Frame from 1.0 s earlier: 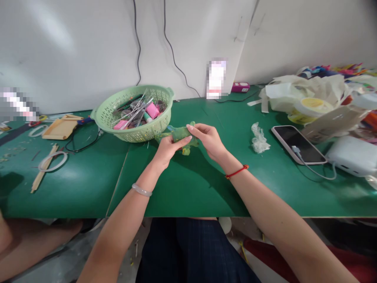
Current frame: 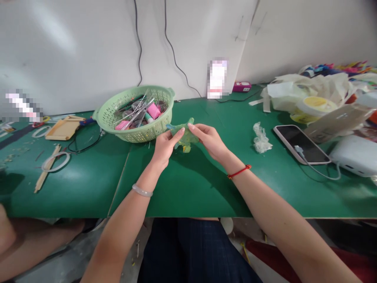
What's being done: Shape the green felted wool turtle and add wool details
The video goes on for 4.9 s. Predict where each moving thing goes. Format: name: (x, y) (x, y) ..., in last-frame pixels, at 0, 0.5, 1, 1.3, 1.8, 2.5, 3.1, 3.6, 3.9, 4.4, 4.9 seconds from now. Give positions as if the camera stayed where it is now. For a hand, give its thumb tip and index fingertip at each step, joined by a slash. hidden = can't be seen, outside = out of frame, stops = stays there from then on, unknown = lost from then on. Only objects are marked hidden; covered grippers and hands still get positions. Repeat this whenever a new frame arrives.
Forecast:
left hand: (187, 128)/(186, 128) (181, 124)/(182, 133) (181, 124)/(181, 133) (182, 126)/(180, 134) (183, 125)/(180, 131) (180, 125)/(179, 128) (178, 124)/(179, 127) (179, 123)/(181, 130) (179, 123)/(182, 129) (179, 123)/(181, 130) (182, 126)/(180, 134)
right hand: (186, 124)/(188, 135) (194, 120)/(194, 130) (194, 121)/(192, 125) (194, 122)/(193, 125) (194, 121)/(193, 125) (192, 120)/(190, 126) (193, 118)/(184, 128) (193, 118)/(185, 129) (194, 119)/(187, 129) (193, 118)/(186, 128) (193, 120)/(189, 131)

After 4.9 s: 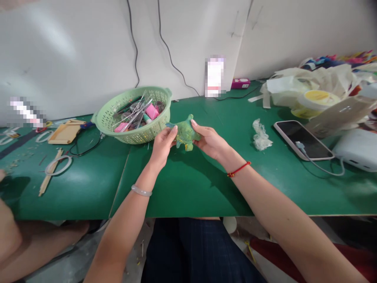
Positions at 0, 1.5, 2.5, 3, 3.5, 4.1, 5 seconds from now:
green felted wool turtle: (186, 132) (182, 130) (182, 130) (171, 125) (174, 124) stops
left hand: (178, 126)/(178, 134) (177, 123)/(176, 132) (173, 122)/(176, 127) (164, 117)/(166, 126) (172, 122)/(173, 122) (181, 127)/(170, 126) (182, 128)/(170, 125)
right hand: (189, 119)/(186, 130) (185, 129)/(187, 133) (187, 117)/(183, 129) (180, 136)/(183, 135) (184, 129)/(188, 123) (187, 130)/(186, 127) (191, 130)/(189, 132)

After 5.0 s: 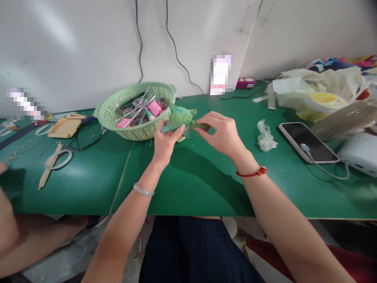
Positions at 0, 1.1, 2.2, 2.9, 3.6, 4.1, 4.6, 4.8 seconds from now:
left hand: (188, 126)/(175, 122) (187, 124)/(175, 121) (189, 126)/(178, 121) (183, 123)/(175, 121) (175, 121)/(175, 124) (184, 123)/(181, 126) stops
right hand: (196, 128)/(194, 130) (198, 128)/(194, 123) (201, 126)/(195, 128) (192, 126)/(197, 113) (196, 117)/(198, 116) (205, 109)/(205, 121) stops

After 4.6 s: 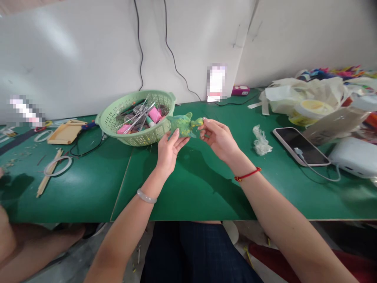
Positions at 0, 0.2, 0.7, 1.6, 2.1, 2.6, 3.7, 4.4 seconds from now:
green felted wool turtle: (181, 125) (182, 124) (187, 131) (187, 128) (189, 129) (187, 126) stops
left hand: (183, 128)/(177, 132) (185, 129)/(179, 132) (187, 130)/(183, 135) (186, 129)/(183, 132) (188, 129)/(183, 135) (188, 129)/(180, 138) stops
right hand: (202, 117)/(203, 125) (201, 115)/(203, 126) (204, 117)/(205, 124) (202, 122)/(204, 119) (200, 124)/(204, 122) (201, 122)/(201, 120) (196, 129)/(191, 128) (197, 125)/(200, 126)

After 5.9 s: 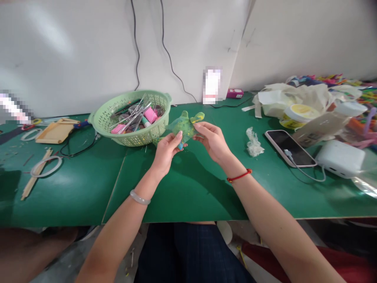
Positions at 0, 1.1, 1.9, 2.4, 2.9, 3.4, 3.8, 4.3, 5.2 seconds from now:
green felted wool turtle: (183, 128) (182, 127) (184, 129) (187, 129) (185, 132) (188, 135) (188, 135) (191, 137) (185, 133)
left hand: (186, 132)/(178, 142) (186, 131)/(179, 140) (188, 133)/(181, 141) (192, 137)/(185, 142) (193, 141)/(190, 139) (183, 131)/(184, 134) (187, 134)/(185, 135) (189, 136)/(186, 137) (180, 130)/(180, 131)
right hand: (192, 125)/(193, 129) (192, 124)/(193, 128) (193, 119)/(192, 121) (203, 112)/(200, 124) (201, 113)/(192, 125) (192, 121)/(191, 134) (189, 126)/(192, 122) (193, 124)/(196, 126) (190, 125)/(191, 132)

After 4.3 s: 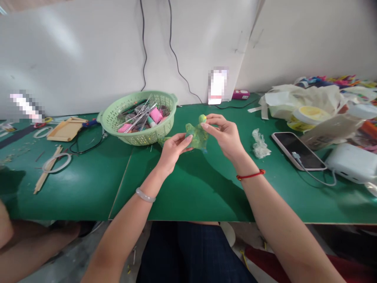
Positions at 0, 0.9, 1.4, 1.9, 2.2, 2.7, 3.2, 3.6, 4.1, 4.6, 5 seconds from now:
green felted wool turtle: (197, 137) (191, 133) (188, 136) (189, 133) (186, 133) (185, 129) (190, 134) (191, 136) (193, 137) (190, 137) (193, 136)
left hand: (195, 136)/(192, 138) (187, 130)/(186, 131) (182, 128)/(181, 131) (181, 128)/(179, 127) (196, 138)/(185, 124) (179, 128)/(191, 128) (186, 136)/(196, 132) (192, 140)/(198, 130) (196, 143)/(196, 124) (184, 132)/(200, 130) (192, 138)/(199, 129)
right hand: (200, 125)/(202, 127) (197, 125)/(197, 132) (193, 127)/(191, 137) (195, 125)/(194, 137) (194, 124)/(199, 142) (186, 151)/(196, 151) (189, 155)/(199, 150) (186, 155)/(199, 152) (185, 153)/(199, 156) (189, 151)/(200, 151) (190, 152)/(198, 152)

